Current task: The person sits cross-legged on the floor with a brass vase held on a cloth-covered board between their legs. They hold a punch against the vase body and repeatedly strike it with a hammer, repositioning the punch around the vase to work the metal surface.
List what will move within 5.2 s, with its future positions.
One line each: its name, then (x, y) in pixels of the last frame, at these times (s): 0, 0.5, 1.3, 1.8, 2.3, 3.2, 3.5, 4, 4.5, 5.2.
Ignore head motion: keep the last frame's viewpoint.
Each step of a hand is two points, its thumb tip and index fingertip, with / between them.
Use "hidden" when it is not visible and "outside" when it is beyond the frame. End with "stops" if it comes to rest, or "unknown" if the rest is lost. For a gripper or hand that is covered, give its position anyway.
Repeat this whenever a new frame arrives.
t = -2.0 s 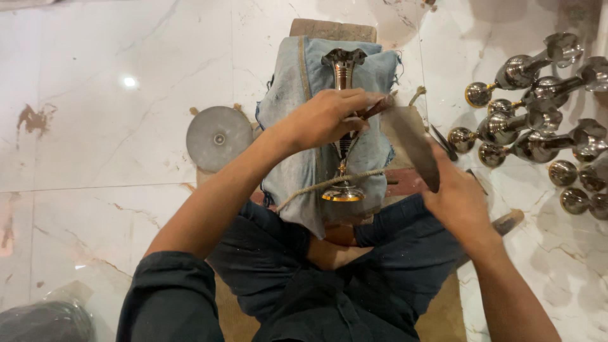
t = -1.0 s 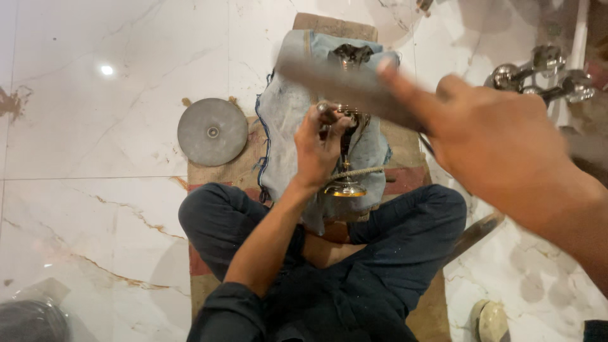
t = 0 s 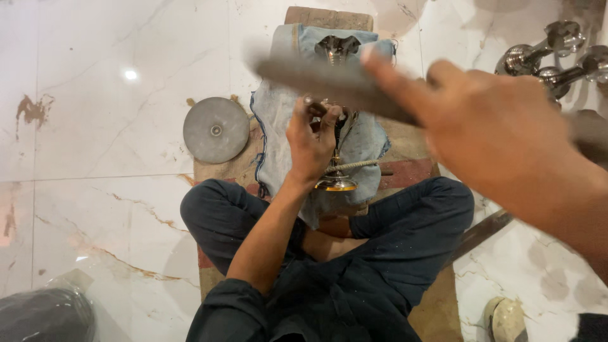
long flat dark striking bar: (418, 103) (476, 84) (477, 158) (422, 170) (475, 144) (420, 80) (409, 101) (417, 79) (447, 94) (476, 136)
small metal punch: (317, 110) (326, 104) (375, 113) (369, 91) (379, 103) (324, 100) (303, 122) (310, 110) (320, 102) (365, 104)
left hand: (338, 110)/(324, 102) (343, 110)/(334, 95) (366, 127)/(388, 104) (361, 107)/(384, 72) (368, 120)/(396, 94) (343, 104)/(335, 98) (323, 109)/(306, 100) (331, 106)/(312, 96) (334, 104)/(326, 90) (352, 121)/(376, 97)
right hand: (434, 118)/(389, 71) (430, 108)/(461, 32) (438, 168)/(492, 142) (404, 188)/(430, 150) (458, 153)/(492, 117) (463, 96)/(379, 61) (417, 102)/(351, 73) (398, 103)/(398, 14) (453, 89)/(389, 47) (434, 141)/(481, 119)

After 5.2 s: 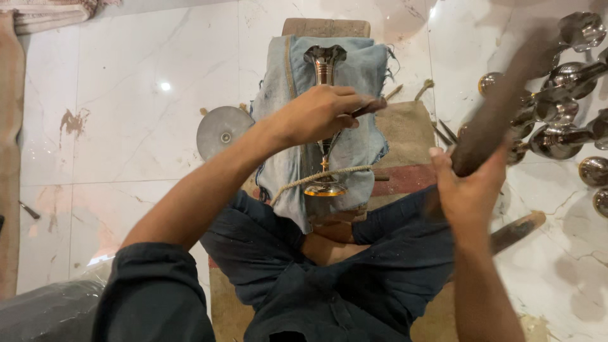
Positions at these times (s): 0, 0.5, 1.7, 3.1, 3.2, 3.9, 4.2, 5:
long flat dark striking bar: (482, 138) (418, 187) (377, 237) (472, 124) (457, 136) (436, 181) (461, 160) (452, 81)
small metal punch: (366, 108) (376, 116) (232, 147) (376, 93) (372, 89) (380, 108) (373, 94) (329, 86)
left hand: (354, 125)/(377, 101) (366, 129)/(397, 115) (245, 140)/(235, 132) (362, 109)/(384, 83) (360, 108)/(378, 78) (363, 118)/(381, 106) (359, 111)/(378, 87) (341, 101)/(331, 80)
right hand: (437, 145)/(486, 120) (404, 202)/(434, 168) (366, 193)/(354, 182) (437, 149)/(480, 105) (443, 154)/(457, 103) (413, 192)/(445, 155) (426, 182)/(481, 146) (457, 101)/(423, 34)

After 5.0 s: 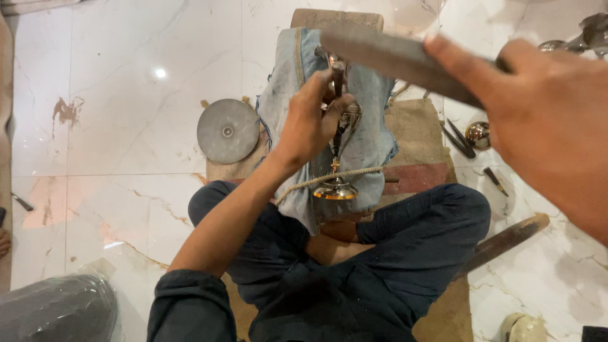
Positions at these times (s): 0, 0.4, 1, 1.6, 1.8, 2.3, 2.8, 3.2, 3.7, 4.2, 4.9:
long flat dark striking bar: (470, 84) (482, 119) (499, 149) (438, 174) (531, 148) (497, 61) (473, 55) (468, 53) (535, 80) (514, 160) (525, 131)
small metal punch: (337, 82) (367, 85) (386, 102) (397, 88) (402, 91) (360, 75) (344, 83) (339, 81) (378, 86) (399, 105) (382, 88)
left hand: (349, 98)/(340, 76) (365, 103)/(374, 76) (371, 118)/(392, 101) (383, 107)/(415, 73) (384, 110)/(413, 84) (370, 95)/(367, 62) (360, 96)/(348, 75) (358, 93)/(345, 76) (381, 105)/(388, 79) (387, 125)/(411, 96) (381, 111)/(387, 85)
right hand: (474, 104)/(444, 32) (469, 135)/(477, 75) (454, 167)/(505, 133) (433, 188)/(447, 145) (479, 156)/(546, 125) (477, 82)/outside (489, 56)/(415, 16) (491, 54)/(418, 12) (501, 108)/(554, 21) (495, 163)/(521, 129) (484, 145)/(534, 100)

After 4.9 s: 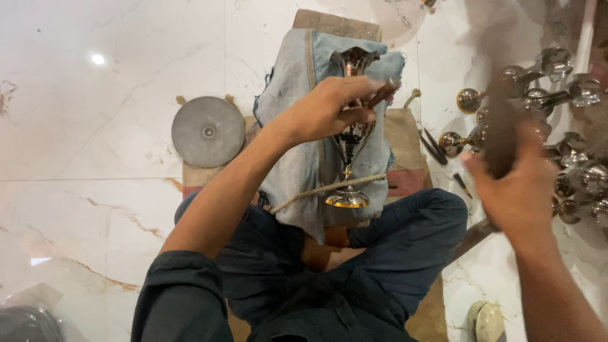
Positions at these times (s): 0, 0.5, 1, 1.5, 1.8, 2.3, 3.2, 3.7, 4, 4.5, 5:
long flat dark striking bar: (500, 143) (546, 97) (495, 93) (432, 88) (426, 87) (573, 91) (482, 182) (476, 138) (480, 83) (432, 76) (405, 116)
small metal punch: (379, 97) (377, 90) (361, 91) (326, 116) (333, 111) (364, 101) (393, 130) (353, 94) (346, 98) (327, 106) (320, 139)
left hand: (377, 118)/(385, 94) (379, 114)/(385, 87) (369, 112)/(368, 87) (349, 116)/(339, 113) (355, 114)/(343, 110) (373, 117)/(373, 94) (379, 140)/(407, 119) (362, 112)/(365, 85) (358, 114)/(356, 94) (345, 113)/(336, 102) (337, 126)/(324, 118)
right hand: (464, 154)/(508, 116) (500, 124)/(564, 56) (479, 109)/(463, 33) (450, 88)/(352, 55) (446, 90)/(373, 51) (508, 111)/(544, 78) (456, 184)/(492, 162) (468, 151)/(474, 100) (463, 100)/(454, 27) (460, 71)/(369, 33) (391, 121)/(307, 85)

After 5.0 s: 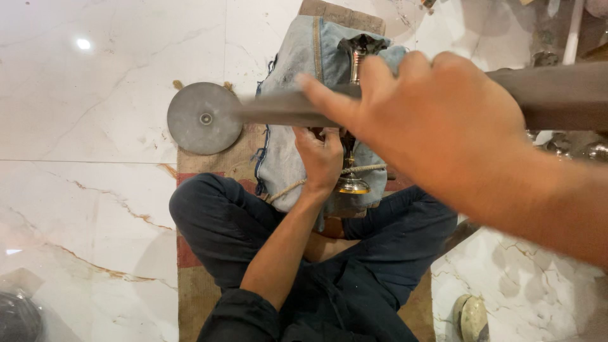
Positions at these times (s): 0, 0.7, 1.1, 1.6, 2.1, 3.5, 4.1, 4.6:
long flat dark striking bar: (409, 105) (442, 102) (482, 85) (481, 129) (471, 176) (426, 184) (445, 163) (421, 192)
small metal punch: (318, 131) (324, 125) (329, 110) (357, 101) (376, 128) (363, 113) (331, 116) (375, 120)
left hand: (336, 118)/(323, 110) (341, 114)/(335, 105) (352, 114)/(340, 104) (362, 116)/(364, 98) (365, 138)/(380, 124) (359, 123)/(375, 101) (346, 120)/(343, 103) (365, 130)/(395, 110)
right hand: (394, 110)/(314, 70) (455, 103)/(374, 82) (444, 103)/(465, 12) (489, 156)/(470, 89) (434, 186)/(485, 168) (423, 204)/(447, 167) (438, 189)/(454, 136) (418, 213)/(435, 179)

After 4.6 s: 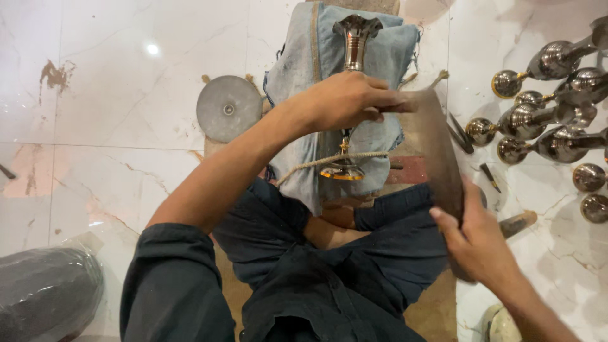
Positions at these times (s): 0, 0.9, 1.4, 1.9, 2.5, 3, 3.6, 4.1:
long flat dark striking bar: (445, 185) (420, 171) (448, 170) (469, 162) (477, 141) (447, 107) (514, 148) (412, 172)
small metal punch: (391, 106) (297, 118) (392, 108) (387, 104) (327, 101) (327, 121) (383, 103) (390, 87)
left hand: (382, 118)/(413, 95) (326, 115)/(309, 102) (374, 122)/(406, 100) (375, 118)/(406, 94) (350, 104)/(331, 84) (345, 106)/(341, 94) (368, 117)/(393, 96) (373, 106)/(404, 73)
right hand: (439, 207)/(462, 171) (378, 191)/(402, 167) (423, 177)/(476, 145) (443, 173)/(493, 134) (476, 155)/(458, 89) (485, 121)/(411, 80) (457, 162)/(506, 134) (404, 185)/(431, 142)

